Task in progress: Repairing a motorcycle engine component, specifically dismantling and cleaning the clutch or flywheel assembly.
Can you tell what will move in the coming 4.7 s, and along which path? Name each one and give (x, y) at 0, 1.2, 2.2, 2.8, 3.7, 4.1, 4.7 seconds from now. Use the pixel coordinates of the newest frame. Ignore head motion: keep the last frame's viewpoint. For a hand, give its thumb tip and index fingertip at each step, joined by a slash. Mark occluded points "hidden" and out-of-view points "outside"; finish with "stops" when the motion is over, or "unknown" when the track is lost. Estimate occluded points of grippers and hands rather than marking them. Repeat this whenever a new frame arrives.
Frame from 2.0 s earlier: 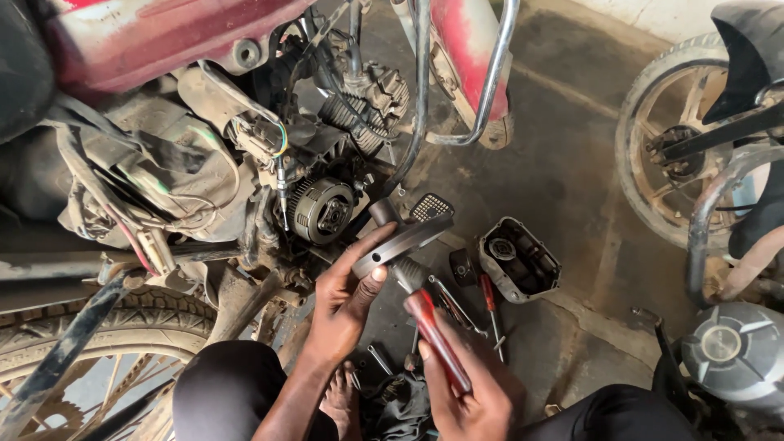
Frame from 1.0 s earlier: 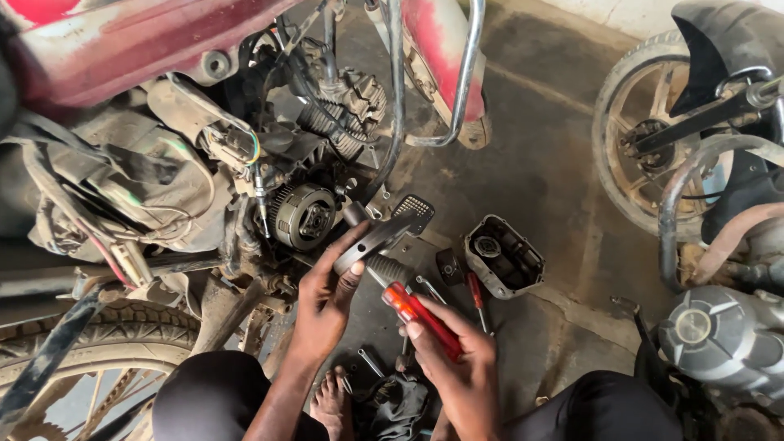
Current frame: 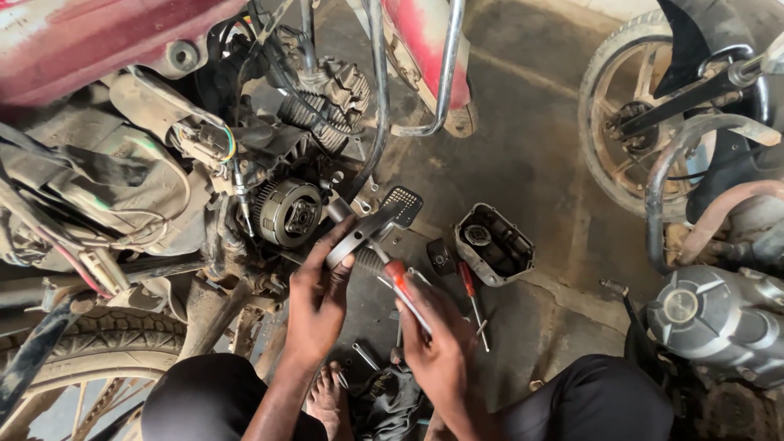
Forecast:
round metal rotor with hub: (361, 234) (317, 206) (329, 215) (348, 225) (376, 230) (382, 242) (363, 234)
thick red-handled screwdriver: (401, 282) (437, 337) (447, 357) stops
grey cloth rag: (391, 399) (391, 399) (404, 376) hidden (367, 262) (371, 277) (420, 244)
left hand: (353, 257)/(350, 221) (293, 234)/(297, 205) (305, 241)/(311, 213) (324, 247)/(329, 220) (365, 262)/(365, 237) (373, 270)/(375, 248) (347, 251)/(353, 225)
right hand: (408, 308)/(410, 281) (443, 346)/(454, 347) (454, 332)/(455, 336) (465, 299)/(455, 273) (399, 277)/(394, 242) (388, 292)/(383, 264) (441, 260)/(434, 245)

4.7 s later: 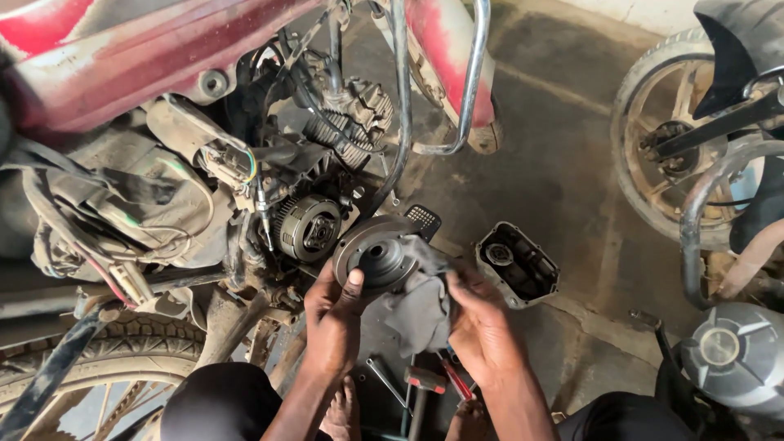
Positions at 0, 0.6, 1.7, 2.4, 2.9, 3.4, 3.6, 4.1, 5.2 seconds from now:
round metal rotor with hub: (376, 254) (397, 257) (370, 249) (393, 250) (391, 255) (389, 259) (388, 260) (391, 260) (394, 266)
grey cloth rag: (419, 306) (392, 305) (402, 321) (380, 319) (378, 333) (390, 284) (387, 282) (390, 332) (411, 330)
left hand: (359, 271)/(366, 243) (386, 282)/(389, 261) (350, 264)/(357, 239) (377, 273)/(386, 258) (380, 274)/(384, 261) (383, 281)/(382, 265) (382, 281)/(379, 271) (380, 283)/(377, 269) (378, 279)/(384, 265)
right hand: (455, 284)/(449, 268) (404, 303)/(415, 267) (450, 289)/(452, 270) (409, 302)/(394, 267) (407, 303)/(394, 263) (385, 307)/(395, 268) (390, 306)/(395, 276) (394, 299)/(387, 282) (435, 301)/(433, 291)

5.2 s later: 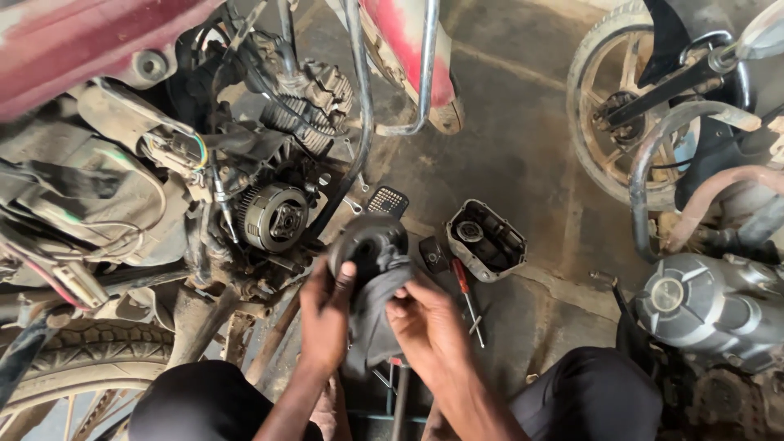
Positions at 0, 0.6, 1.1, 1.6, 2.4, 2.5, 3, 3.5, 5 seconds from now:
round metal rotor with hub: (366, 250) (357, 245) (363, 243) (380, 252) (355, 251) (349, 254) (373, 262) (372, 262) (377, 266)
grey cloth rag: (377, 306) (417, 295) (420, 294) (386, 293) (373, 299) (376, 299) (374, 320) (374, 318) (389, 307)
left hand: (350, 264)/(356, 250) (327, 254)/(344, 236) (339, 256)/(350, 237) (373, 281)/(365, 255) (339, 263)/(341, 249) (330, 261)/(333, 249) (366, 275)/(366, 265) (364, 277)/(359, 259) (367, 283)/(359, 268)
right hand: (411, 282)/(408, 272) (467, 277)/(450, 246) (461, 275)/(456, 250) (383, 304)/(393, 267) (379, 309)/(393, 274) (391, 298)/(401, 273) (386, 305)/(374, 275) (379, 302)/(372, 284) (408, 288)/(400, 267)

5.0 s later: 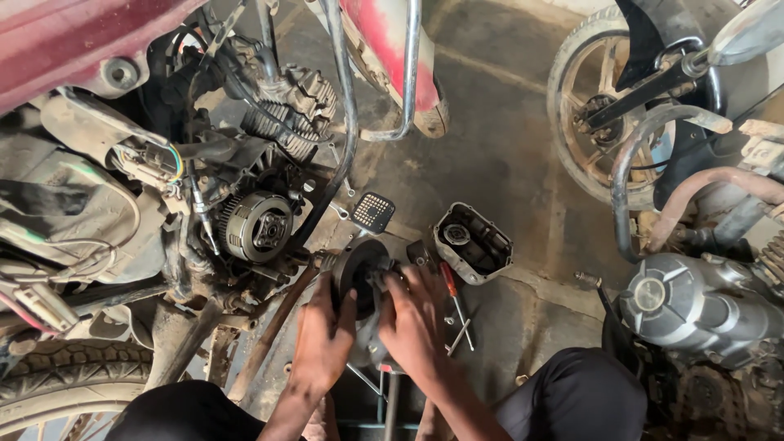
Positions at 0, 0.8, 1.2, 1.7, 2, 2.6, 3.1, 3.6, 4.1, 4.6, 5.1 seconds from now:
round metal rotor with hub: (361, 277) (367, 289) (376, 285) (377, 286) (356, 262) (349, 258) (359, 264) (355, 255) (366, 268) (366, 256) (375, 265)
grey cloth rag: (375, 318) (388, 329) (392, 325) (381, 335) (368, 338) (408, 315) (382, 320) (379, 320) (369, 332) (359, 336) (373, 318)
left hand: (352, 295)/(343, 280) (366, 309)/(362, 291) (362, 312)/(360, 282) (358, 313)/(360, 270) (337, 289)/(332, 280) (328, 284)/(333, 263) (347, 289)/(346, 275) (343, 284)/(341, 273) (354, 292)/(353, 280) (353, 283)/(348, 287) (361, 283)/(358, 283)
right hand: (394, 298)/(386, 277) (396, 278)/(395, 268) (403, 281)/(396, 272) (371, 308)/(371, 304) (402, 302)/(399, 287) (452, 289)/(446, 265) (399, 292)/(395, 266) (413, 287)/(413, 270) (387, 304)/(381, 288) (381, 307)/(367, 296) (385, 312)/(374, 298)

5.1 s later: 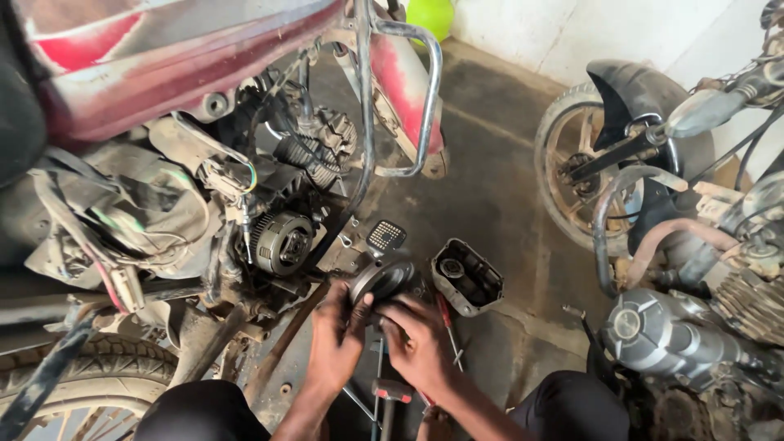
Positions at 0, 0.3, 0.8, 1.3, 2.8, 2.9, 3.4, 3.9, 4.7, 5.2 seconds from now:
round metal rotor with hub: (382, 279) (376, 275) (358, 269) (359, 277) (363, 288) (362, 287) (348, 294) (327, 285) stops
thick red-handled screwdriver: hidden hidden hidden hidden hidden hidden hidden (411, 343) (390, 330) (381, 344)
grey cloth rag: (377, 328) (359, 350) (400, 330) (390, 329) hidden hidden hidden hidden outside outside
left hand: (369, 295)/(365, 295) (354, 292)/(361, 288) (295, 278)/(337, 258) (302, 288)/(330, 266) (305, 323)/(353, 255) (299, 317)/(352, 255) (280, 322)/(338, 260) (264, 318)/(313, 254) (261, 315)/(309, 252) (267, 316)/(316, 255)
right hand: (387, 324)/(379, 310) (376, 323)/(372, 307) (420, 333)/(419, 305) (419, 324)/(417, 302) (414, 368)/(423, 366) (414, 373)/(422, 371) (401, 327)/(409, 328) (403, 349)/(394, 328) (395, 350)/(378, 325) (380, 367)/(368, 340)

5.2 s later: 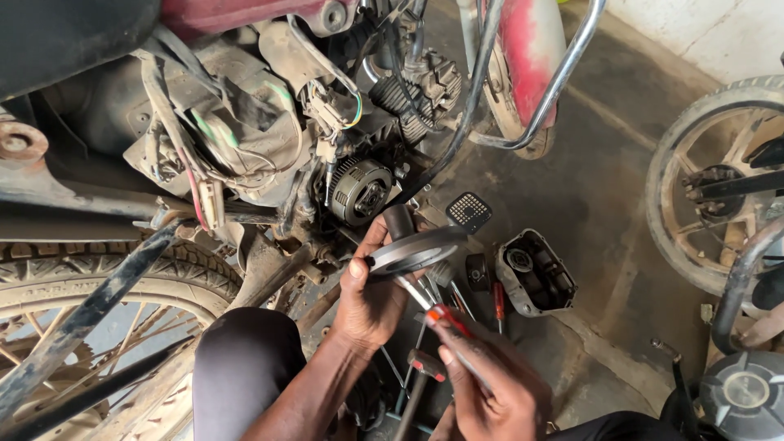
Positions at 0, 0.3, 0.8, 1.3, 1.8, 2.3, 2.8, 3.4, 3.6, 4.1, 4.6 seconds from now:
thick red-handled screwdriver: (448, 326) (454, 318) (455, 313) (458, 305) (439, 322) (462, 292) (468, 279) (462, 282) (454, 290) (461, 274) (460, 268)
left hand: (356, 268)/(405, 216) (369, 270)/(408, 216) (378, 270)/(403, 212) (375, 262)/(398, 211) (355, 244)/(396, 215) (383, 240)/(400, 220) (391, 236)/(399, 227) (393, 236)/(394, 230) (395, 238)/(393, 229) (394, 229)/(389, 227) (390, 230)/(395, 231)
right hand: (449, 351)/(444, 320) (456, 347)/(449, 318) (459, 341)/(446, 310) (463, 337)/(453, 298) (440, 343)/(434, 307) (481, 324)/(457, 288) (493, 316)/(467, 279) (491, 328)/(460, 295) (482, 330)/(454, 297) (489, 319)/(460, 286) (488, 311)/(459, 276)

